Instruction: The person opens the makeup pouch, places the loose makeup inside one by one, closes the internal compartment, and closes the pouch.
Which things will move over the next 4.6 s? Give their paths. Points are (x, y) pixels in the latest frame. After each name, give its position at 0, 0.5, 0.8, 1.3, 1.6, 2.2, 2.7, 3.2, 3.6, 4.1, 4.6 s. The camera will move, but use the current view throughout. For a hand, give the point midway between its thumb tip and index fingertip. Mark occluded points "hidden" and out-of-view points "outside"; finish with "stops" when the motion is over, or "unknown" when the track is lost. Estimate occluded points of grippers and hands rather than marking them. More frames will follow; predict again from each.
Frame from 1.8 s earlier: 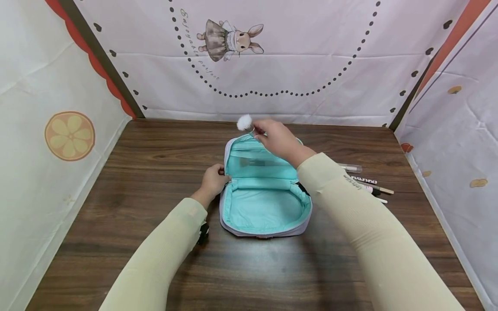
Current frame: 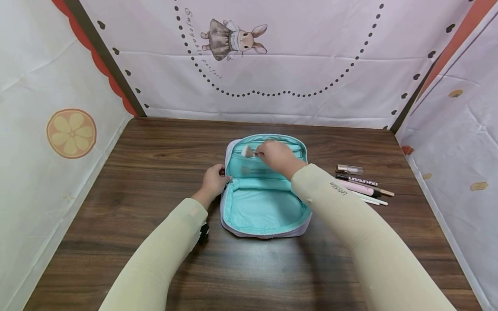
large fluffy white makeup brush: (263, 155) (263, 167) (262, 167) (267, 168) stops
thin makeup brush with dark tip: (354, 197) (354, 197) (354, 197) (354, 197) (354, 197) (354, 197) (354, 197) (354, 197) (349, 196) (346, 200) (329, 183)
right hand: (253, 156) (255, 166) (251, 159) (262, 153) (281, 155) (310, 167) (330, 185) (338, 195) (340, 198) (335, 198) (320, 182)

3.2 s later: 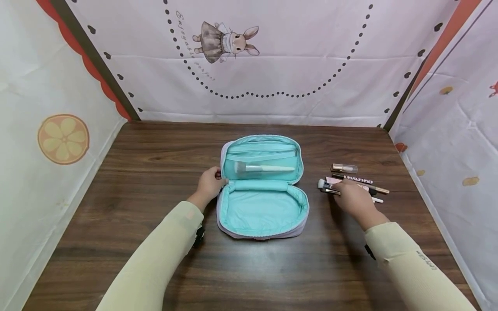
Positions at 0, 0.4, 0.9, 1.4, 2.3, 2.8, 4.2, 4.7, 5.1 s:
thin makeup brush with dark tip: (344, 194) (343, 195) (340, 199) (323, 182) (295, 151) (278, 141) (256, 144) (258, 152) (260, 154)
right hand: (333, 194) (335, 196) (330, 197) (315, 182) (286, 150) (270, 141) (247, 144) (248, 151) (251, 154)

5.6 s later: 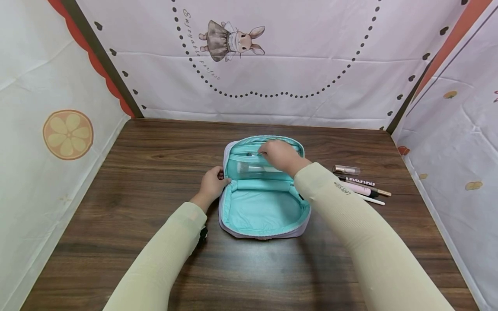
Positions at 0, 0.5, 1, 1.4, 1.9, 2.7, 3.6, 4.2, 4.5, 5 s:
medium white makeup brush: (355, 194) (355, 194) (355, 194) (355, 194) (355, 194) (355, 194) (355, 197) (352, 202) (344, 197) (332, 182)
right hand: (256, 154) (257, 154) (261, 153) (274, 156) (296, 163) (318, 178) (338, 193) (337, 197) (330, 190) (321, 175)

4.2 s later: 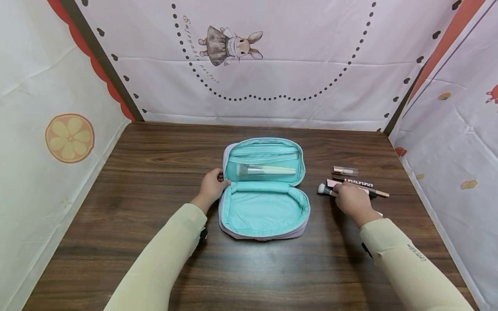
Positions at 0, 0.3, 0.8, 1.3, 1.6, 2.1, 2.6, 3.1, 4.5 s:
medium white makeup brush: (349, 200) (341, 194) (327, 180) (310, 166) (298, 155) (283, 143) (269, 139) (257, 140) (257, 154)
right hand: (336, 198) (328, 191) (319, 176) (303, 164) (294, 155) (278, 145) (264, 141) (251, 140) (249, 154)

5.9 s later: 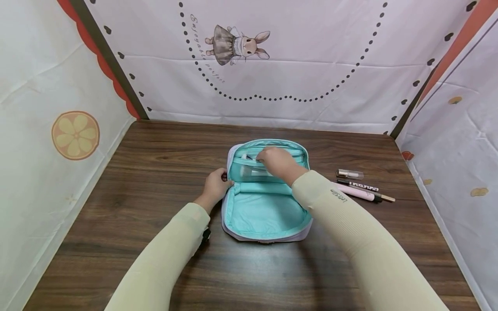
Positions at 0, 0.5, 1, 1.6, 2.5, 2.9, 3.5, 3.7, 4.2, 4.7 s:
left hand: (228, 178) (228, 177) (228, 178) (228, 177) (228, 176) (226, 182) (226, 187) (225, 190) (226, 197) (225, 202)
right hand: (254, 161) (253, 163) (256, 159) (282, 162) (318, 170) (332, 178) (345, 189) (349, 192) stops

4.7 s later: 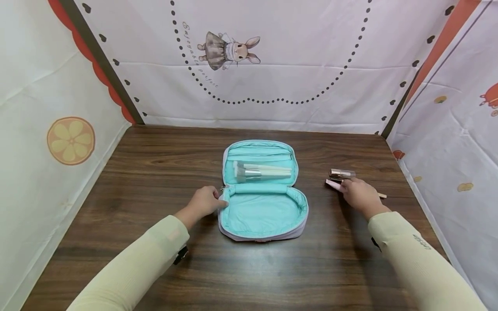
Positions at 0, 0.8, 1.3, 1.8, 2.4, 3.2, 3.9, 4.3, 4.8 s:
pink cosmetic tube with black cap: (349, 192) (326, 180) (304, 183) (283, 194) (267, 210) (265, 223) stops
right hand: (341, 191) (319, 179) (297, 183) (276, 195) (258, 212) (255, 225) (258, 221) (271, 206) (308, 187)

